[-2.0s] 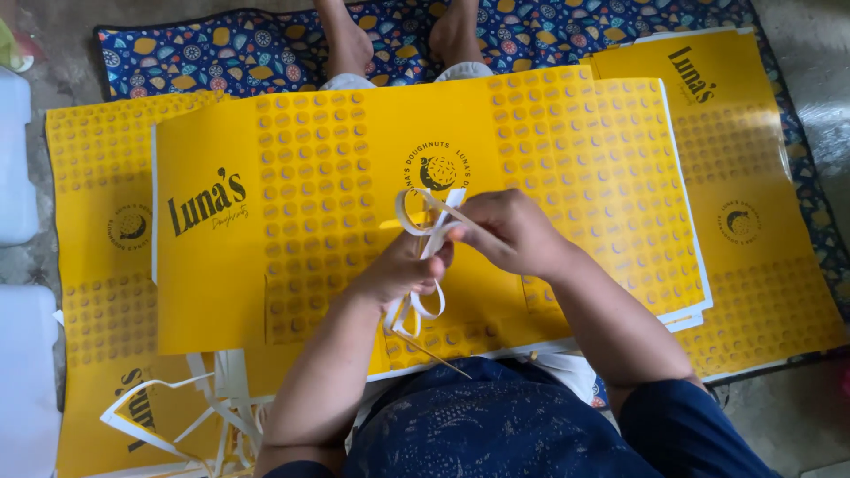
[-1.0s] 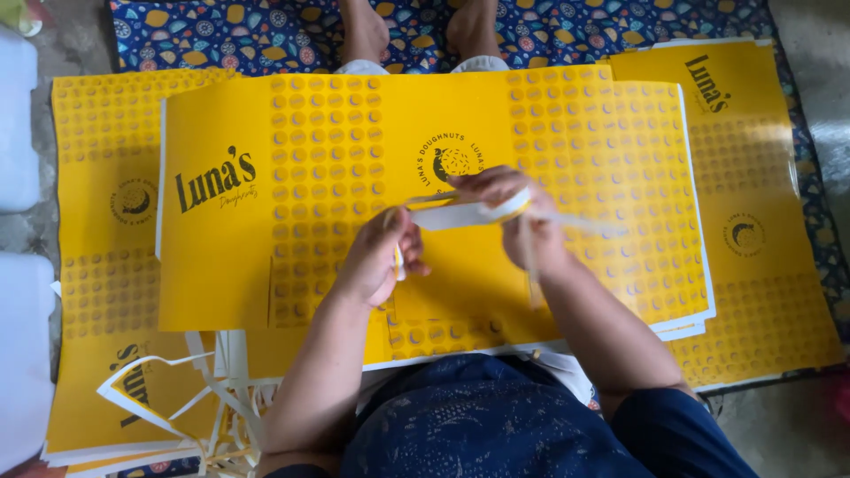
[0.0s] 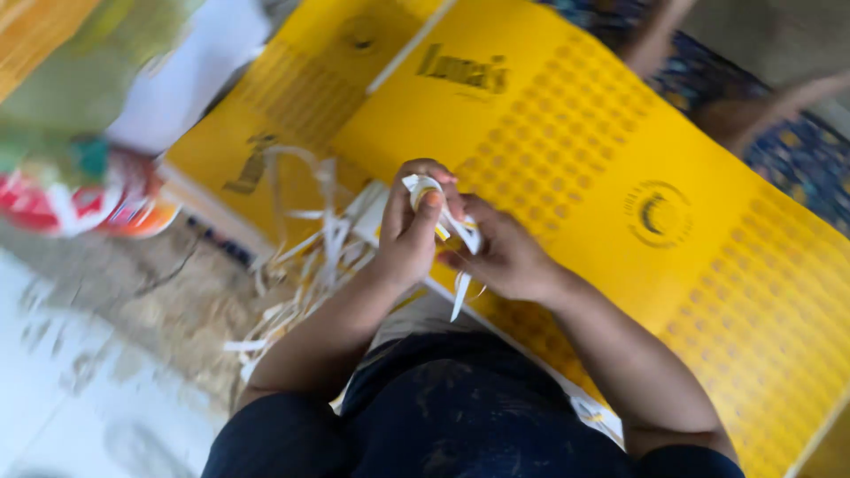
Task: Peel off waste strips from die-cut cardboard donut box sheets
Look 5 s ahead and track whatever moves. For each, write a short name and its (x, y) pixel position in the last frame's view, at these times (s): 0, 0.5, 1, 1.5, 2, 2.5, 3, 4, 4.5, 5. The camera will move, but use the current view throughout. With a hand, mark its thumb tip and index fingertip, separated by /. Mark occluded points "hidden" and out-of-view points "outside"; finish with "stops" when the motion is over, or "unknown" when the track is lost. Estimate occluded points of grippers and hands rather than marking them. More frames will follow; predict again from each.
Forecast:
bundled white waste strips: (441, 219) (254, 291) hidden hidden hidden hidden hidden hidden hidden hidden
yellow donut box sheet: (598, 193) (598, 193) (598, 193) (598, 193) (598, 193) (598, 193) (598, 193) (631, 221) (648, 230) (648, 230)
left hand: (425, 192)/(433, 169) (266, 282)/(265, 272) (317, 327)/(314, 295) (331, 317)/(292, 288) (342, 234)/(263, 188) (567, 247)/(580, 174) (565, 257)/(575, 193) (574, 259)/(567, 185) (581, 260)/(568, 190) (561, 257)/(565, 191)
right hand: (442, 259)/(436, 213) (303, 285)/(284, 259) (338, 295)/(327, 287) (355, 297)/(325, 280) (407, 288)/(380, 235) (729, 339)/(780, 321) (776, 364)/(814, 361) (817, 412)/(837, 390) (686, 332)/(703, 291) (650, 289)/(667, 257)

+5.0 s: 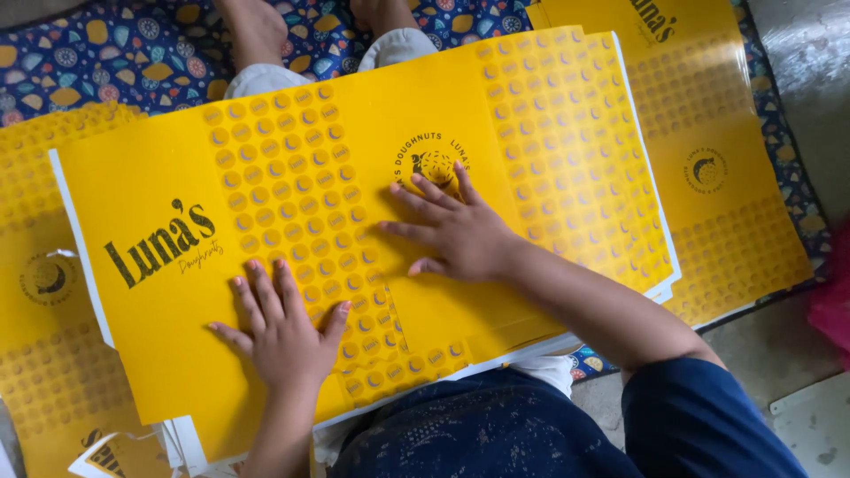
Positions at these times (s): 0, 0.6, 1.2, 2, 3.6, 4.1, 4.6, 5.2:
yellow donut box sheet: (372, 212) (372, 212) (369, 208) (372, 195) (430, 169) (417, 195) (422, 185) (365, 218)
left hand: (342, 308)/(280, 264) (340, 303)/(264, 267) (339, 302)/(262, 268) (280, 304)/(192, 286) (142, 373)/(114, 382) (177, 365)/(151, 375) (174, 374)/(155, 381) (107, 358)/(84, 358)
right hand: (428, 247)/(415, 205) (617, 148)/(620, 138) (639, 154)/(628, 141) (626, 188)/(635, 174) unknown

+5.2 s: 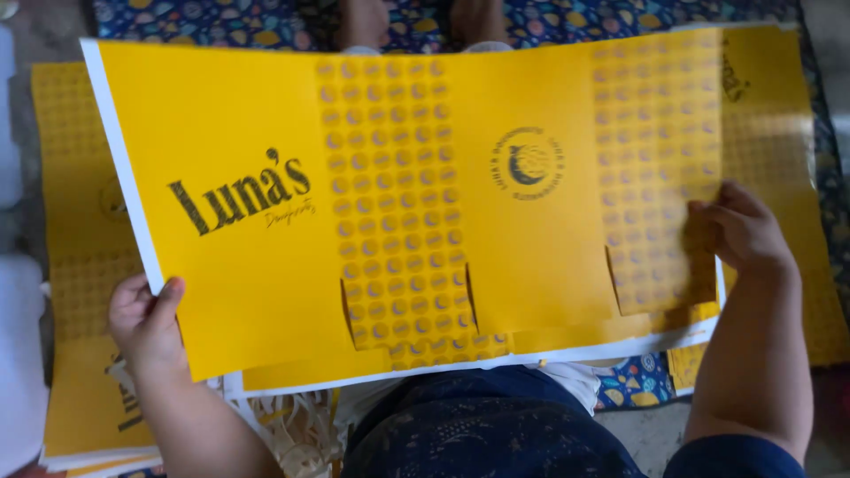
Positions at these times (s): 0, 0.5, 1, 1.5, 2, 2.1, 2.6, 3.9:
yellow donut box sheet: (445, 199) (467, 205) (814, 58) outside outside (846, 156) (824, 157) (741, 209)
left hand: (176, 283)/(156, 279) (207, 342)/(198, 287) outside outside (745, 19)/(750, 4) (734, 43)/(735, 9) (740, 39)/(735, 17) (231, 176)/(230, 170)
right hand: (699, 208)/(708, 201) (706, 232)/(708, 204) outside (828, 353)/outside (774, 327)/(805, 347) (770, 328)/(815, 345) (769, 329)/(777, 331) (694, 159)/(699, 186)

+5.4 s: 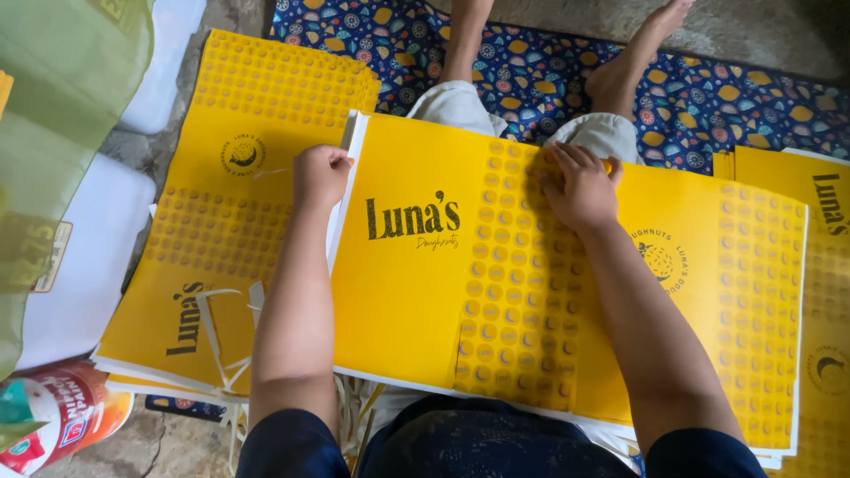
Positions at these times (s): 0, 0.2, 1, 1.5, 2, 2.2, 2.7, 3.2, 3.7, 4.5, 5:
yellow donut box sheet: (564, 279) (564, 279) (564, 279) (564, 279) (564, 279) (564, 279) (564, 279) (564, 279) (564, 279) (568, 268) (577, 263)
long white waste strip: (341, 199) (348, 181) (322, 212) (291, 322) (298, 380) (312, 391) (377, 365) (422, 428) (424, 372) (445, 307) (479, 281)
left hand: (348, 161)/(348, 152) (343, 154)/(344, 150) (336, 228)/(332, 224) (286, 315)/(284, 297) (295, 452)/(305, 420) (318, 448)/(329, 409) (482, 426)/(506, 334) (523, 430)/(518, 427) (494, 347)/(492, 353) (485, 318)/(455, 257) (490, 321)/(490, 271)
right hand: (544, 182)/(550, 147) (531, 182)/(542, 141) (386, 234)/(396, 185) (388, 243)/(395, 193) (392, 239)/(397, 190) (431, 221)/(424, 190) (565, 277)/(574, 236) (565, 270)/(573, 228) (550, 312)/(552, 288) (512, 388)/(494, 341) (513, 380)/(509, 366)

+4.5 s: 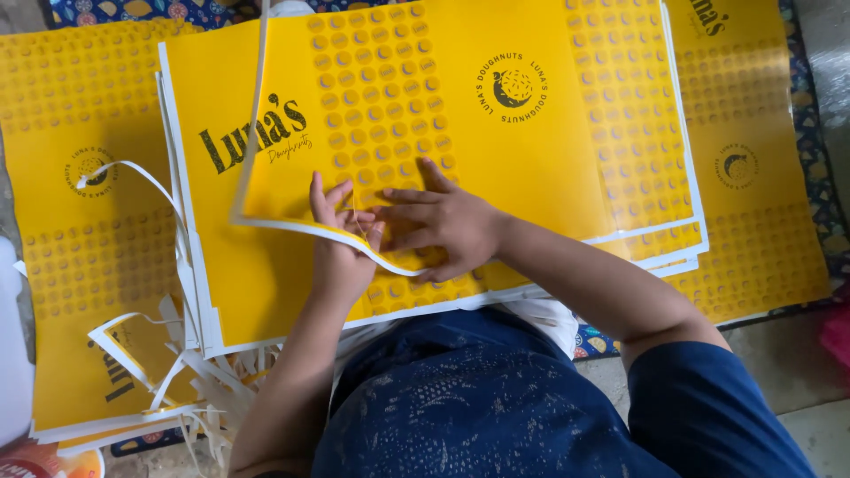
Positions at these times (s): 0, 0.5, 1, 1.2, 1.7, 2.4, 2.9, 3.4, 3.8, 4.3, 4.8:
long white waste strip: (332, 235) (355, 196) (359, 162) (360, 199) (411, 182) (718, 139) (504, 148) (522, 171) (493, 174) (516, 181) (532, 204)
left hand: (378, 230)/(316, 179) (386, 232)/(358, 180) (385, 233)/(348, 182) (408, 253)/(358, 195) (422, 266)/(388, 211) (420, 265)/(387, 207) (499, 252)/(487, 181) (538, 241)/(531, 243) (518, 242)/(512, 247) (534, 250)/(527, 248) (547, 266)/(534, 263)
right hand: (414, 283)/(383, 246) (410, 275)/(406, 265) (450, 267)/(436, 226) (467, 256)/(467, 245) (517, 258)/(526, 226) (676, 256)/(647, 215) (660, 209)/(690, 201) (665, 202)/(675, 201) (697, 197)/(698, 196) (674, 223)/(696, 202) (670, 233)/(723, 206)

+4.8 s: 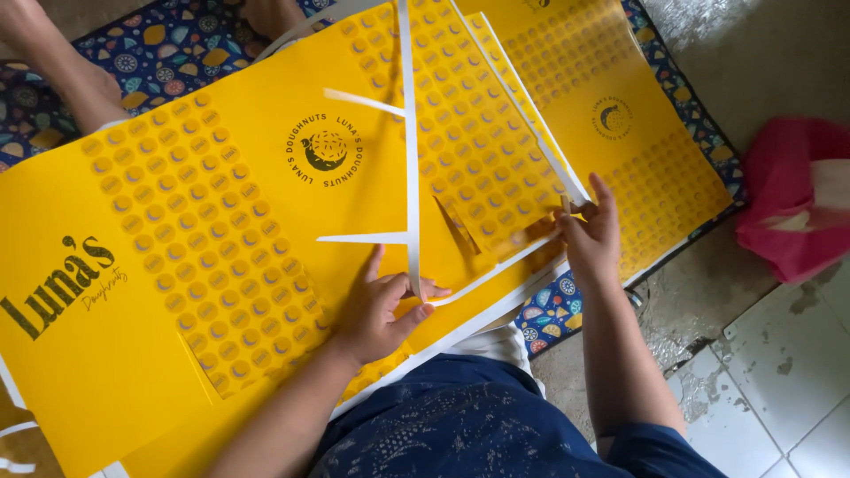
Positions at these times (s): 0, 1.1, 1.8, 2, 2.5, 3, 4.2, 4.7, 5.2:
yellow donut box sheet: (272, 223) (266, 225) (266, 221) (266, 228) (276, 231) (305, 206) (281, 266) stops
long white waste strip: (413, 239) (384, 225) (391, 225) (392, 225) (419, 230) (397, 218) (325, 257) (279, 261) (84, 218)
left hand: (433, 304)/(424, 302) (418, 292)/(410, 293) (418, 289)/(410, 290) (418, 289)/(410, 289) (422, 295)/(427, 289) (415, 277)/(414, 274) (394, 305)/(388, 296) (303, 296)/(309, 269) outside/(12, 263)
right hand: (554, 218)/(590, 178) (509, 116)/(512, 118) (485, 58)/(486, 71) (489, 36)/(484, 45) outside outside (257, 103)/(241, 94) (302, 9)/outside (211, 207)/(181, 182)

